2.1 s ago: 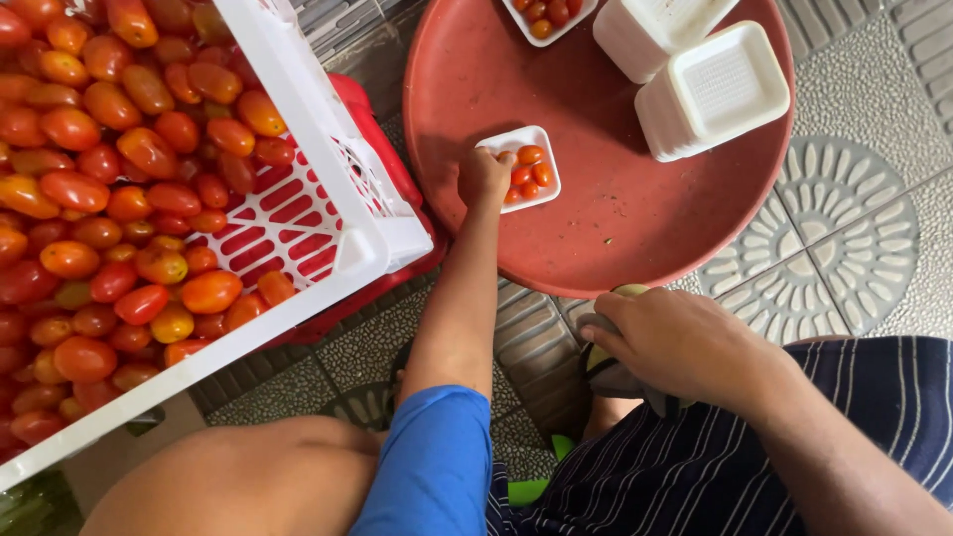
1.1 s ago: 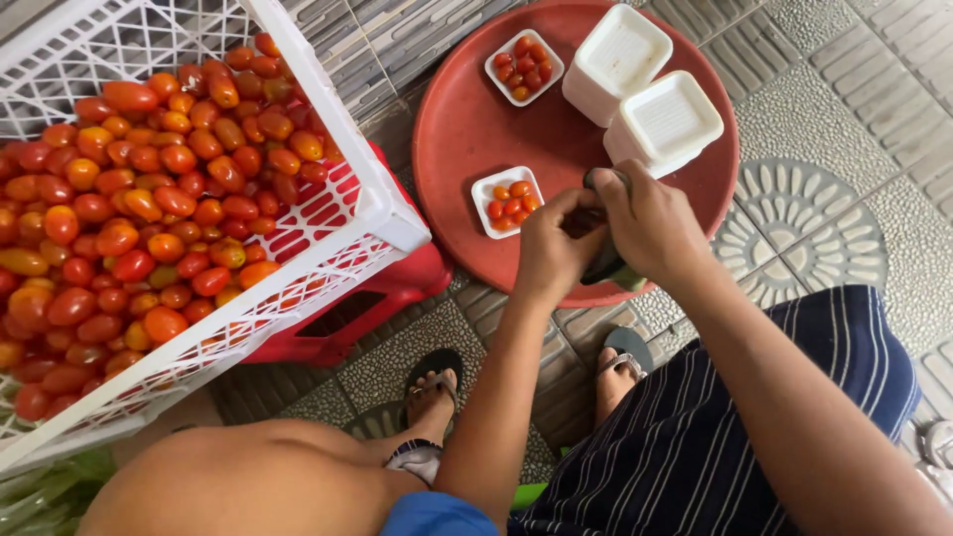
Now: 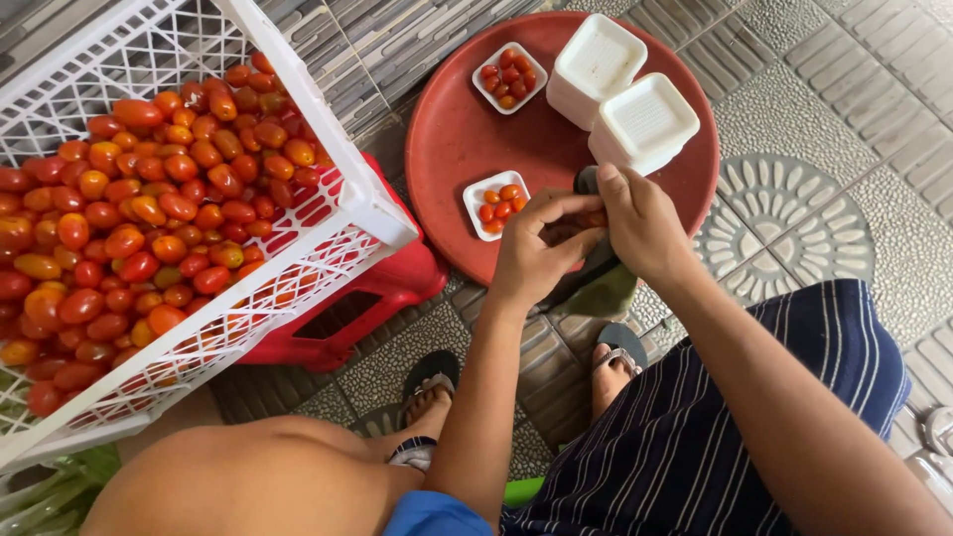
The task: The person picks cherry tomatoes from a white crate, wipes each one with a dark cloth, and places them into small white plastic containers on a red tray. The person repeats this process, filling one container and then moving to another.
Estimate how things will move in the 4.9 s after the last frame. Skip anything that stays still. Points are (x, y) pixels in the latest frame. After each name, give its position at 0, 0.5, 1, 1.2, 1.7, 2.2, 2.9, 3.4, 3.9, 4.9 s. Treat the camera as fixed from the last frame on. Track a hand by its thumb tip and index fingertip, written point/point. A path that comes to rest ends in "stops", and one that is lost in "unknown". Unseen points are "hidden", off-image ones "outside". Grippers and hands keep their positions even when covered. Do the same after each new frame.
dark grey and olive cloth: (596, 275) (578, 291) (590, 314) (575, 281) (606, 315) (587, 305) (581, 312) (567, 311) (589, 302) (564, 332)
orange-red cherry tomato: (591, 219) (500, 168) (494, 204) (494, 205) hidden hidden hidden hidden hidden hidden
left hand: (605, 233)/(598, 196) (507, 174)/(495, 157) (477, 202)/(477, 202) (481, 201)/(483, 207) (565, 168)/(564, 161) outside/(535, 485) (340, 243)/(388, 220) (290, 101)/(329, 88) unknown
right hand: (606, 167)/(593, 198) (552, 236)/(572, 263) (544, 265)/(580, 293) (539, 262)/(571, 288) (558, 264)/(595, 280) (548, 265)/(571, 271) (530, 261)/(570, 282) (525, 264)/(563, 283) (549, 256)/(588, 276) (526, 283)/(558, 306)

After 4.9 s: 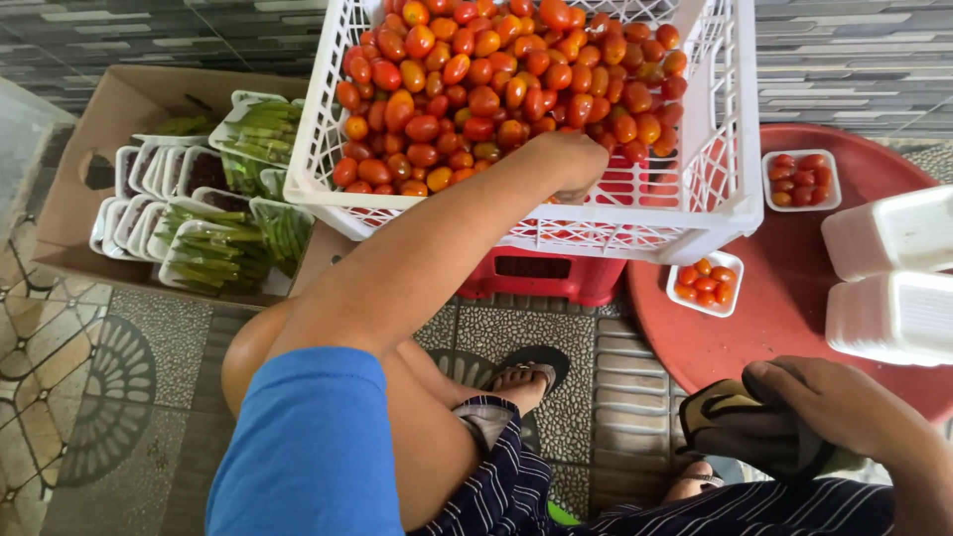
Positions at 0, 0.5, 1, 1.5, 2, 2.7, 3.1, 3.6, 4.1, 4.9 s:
dark grey and olive cloth: (752, 429) (759, 422) (759, 421) (854, 361) (802, 468) (839, 484) (850, 478) (846, 498) (836, 467) (838, 464)
small handful of cherry tomatoes: hidden hidden hidden (831, 300) (859, 423) (900, 448) (888, 440) (913, 458) (836, 406) (840, 387)
left hand: (563, 195)/(566, 190) (572, 150)/(593, 143) (552, 154)/(557, 137) (861, 316)/(860, 306) (861, 445)/(899, 426) (923, 472)/(933, 450) (912, 439)/(914, 426) (930, 482)/outside (876, 440)/(846, 412) (869, 399)/(862, 364)
right hand: (754, 363)/(758, 403) (753, 362)/(762, 402) (754, 358)/(750, 388) outside/(915, 336) (932, 405)/(875, 408) outside/(906, 432) (951, 440)/(904, 434) outside/(912, 448) (906, 432)/(876, 415) (904, 425)/(859, 431)

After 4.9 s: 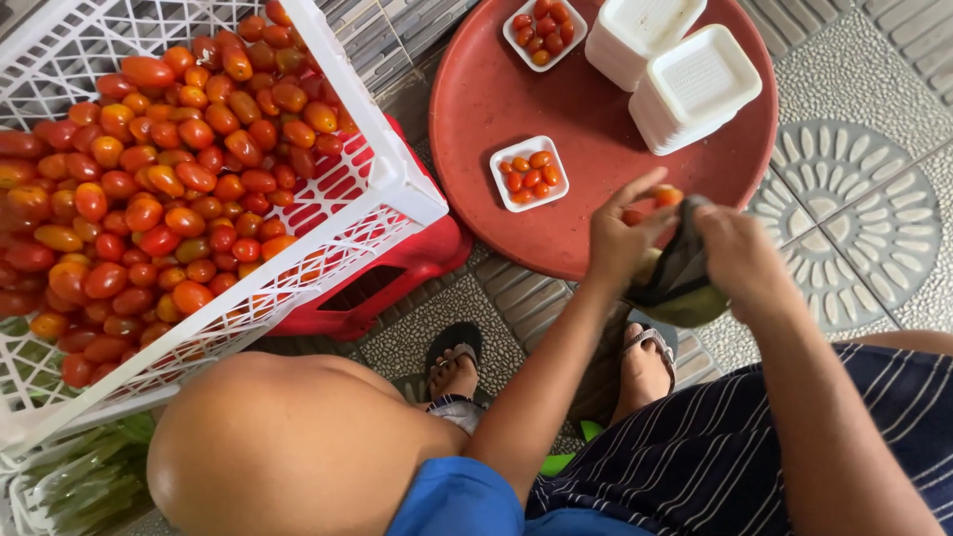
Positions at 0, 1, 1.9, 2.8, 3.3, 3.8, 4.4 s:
dark grey and olive cloth: (682, 275) (626, 336) (616, 340) stops
small handful of cherry tomatoes: (652, 205) (537, 146) hidden (531, 149) stops
left hand: (673, 203)/(658, 173) (540, 141)/(536, 143) (501, 136)/(512, 136) (518, 150)/(529, 153) (522, 148)/(528, 144) (524, 144)/(538, 135) (528, 144)/(527, 153)
right hand: (703, 210)/(682, 236) (579, 384)/(596, 381) (569, 394)/(595, 394) (569, 393)/(584, 383) (566, 397)/(584, 386) stops

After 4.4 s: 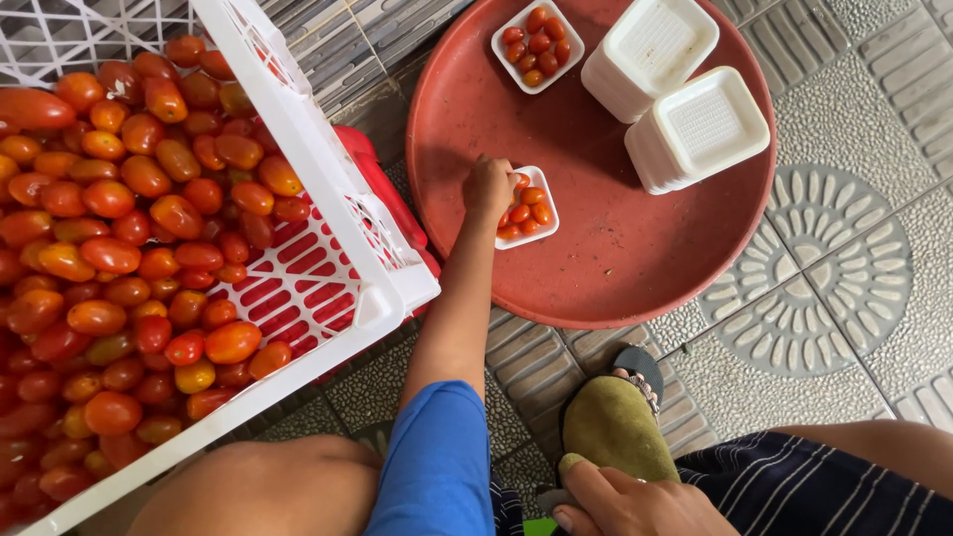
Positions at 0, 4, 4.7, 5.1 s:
dark grey and olive cloth: (615, 432) hidden (670, 394) (705, 471)
small white container: (712, 121) (539, 235) (545, 248) (545, 248)
orange cherry tomato: hidden hidden (632, 381) (751, 447)
left hand: (513, 172)/(511, 180) (512, 227)/(493, 223) (686, 406)/(693, 386) (751, 477)/(802, 460)

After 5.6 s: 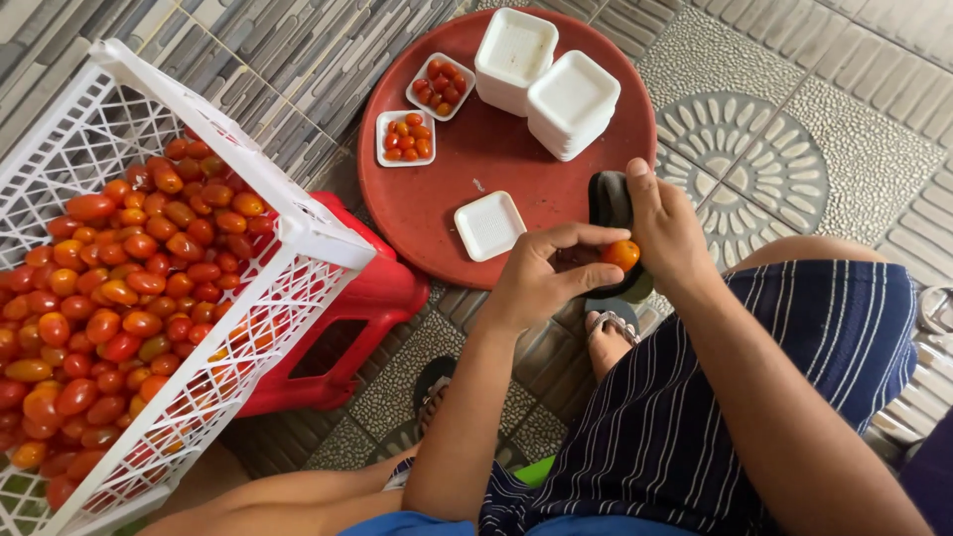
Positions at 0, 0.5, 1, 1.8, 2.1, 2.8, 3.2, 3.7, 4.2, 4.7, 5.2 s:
dark grey and olive cloth: (614, 231) (587, 278) (573, 286) (572, 306) (571, 302) (562, 303) (561, 375) (560, 377) (564, 373) (568, 368) (568, 360)
orange cherry tomato: (621, 255) (548, 245) (573, 204) (486, 205) (501, 220) (502, 215) stops
handful of red cherry tomatoes: hidden hidden hidden hidden hidden hidden hidden hidden hidden (279, 219) (268, 196)
left hand: (624, 258)/(617, 216) (583, 246)/(581, 223) (561, 214)/(570, 177) (490, 205)/(480, 204) (501, 214)/(500, 224) (534, 179)/(522, 173) (246, 134)/(228, 133) (249, 281)/(262, 277) (256, 252)/(248, 228) (277, 238)/(286, 216) (259, 230)/(272, 220)
right hand: (633, 166)/(612, 208) (573, 178)/(561, 215) (574, 159)/(566, 198) (489, 328)/(522, 340) (493, 350)/(526, 351) (496, 350)/(527, 343) (522, 342)/(555, 343) (516, 332)/(556, 340) (522, 325)/(562, 336) (535, 320)/(571, 330) (531, 321)/(565, 324)

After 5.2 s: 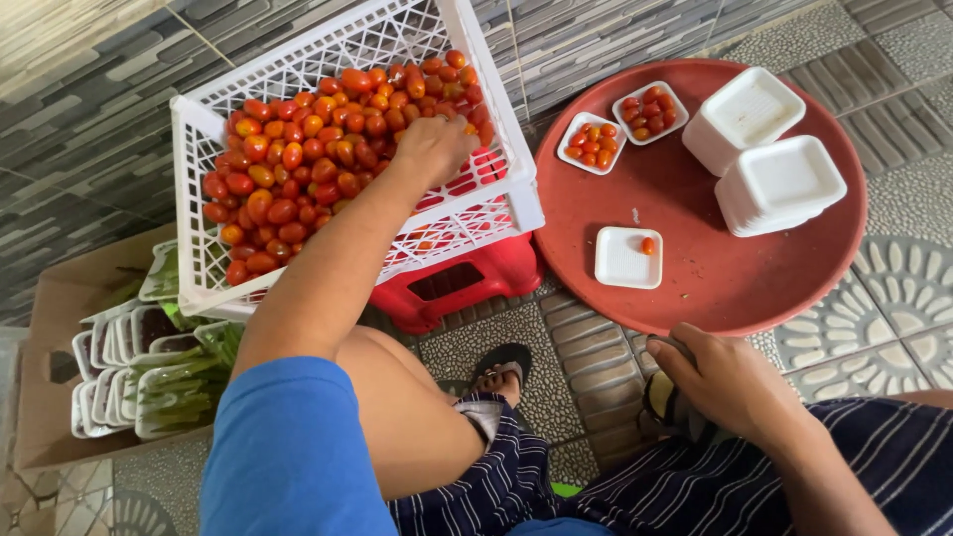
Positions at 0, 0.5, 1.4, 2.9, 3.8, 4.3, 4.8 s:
dark grey and olive cloth: (670, 402) (701, 349) (715, 376) (733, 348) (738, 366) (736, 363) (719, 351)
handful of red cherry tomatoes: (474, 131) (611, 126) (737, 326) (729, 292) (632, 276) (642, 269) (629, 248)
left hand: (453, 154)/(464, 151) (615, 112)/(641, 89) (750, 349)/(780, 319) (763, 305)/(763, 270) (641, 276)/(629, 276) (643, 267)/(640, 267) (626, 253)/(625, 247)
right hand: (655, 349)/(684, 370) (746, 283)/(721, 305) (788, 272)/(746, 299) (783, 262)/(746, 281) (643, 352)/(663, 382) (641, 363)/(670, 389) (637, 361)/(666, 381)

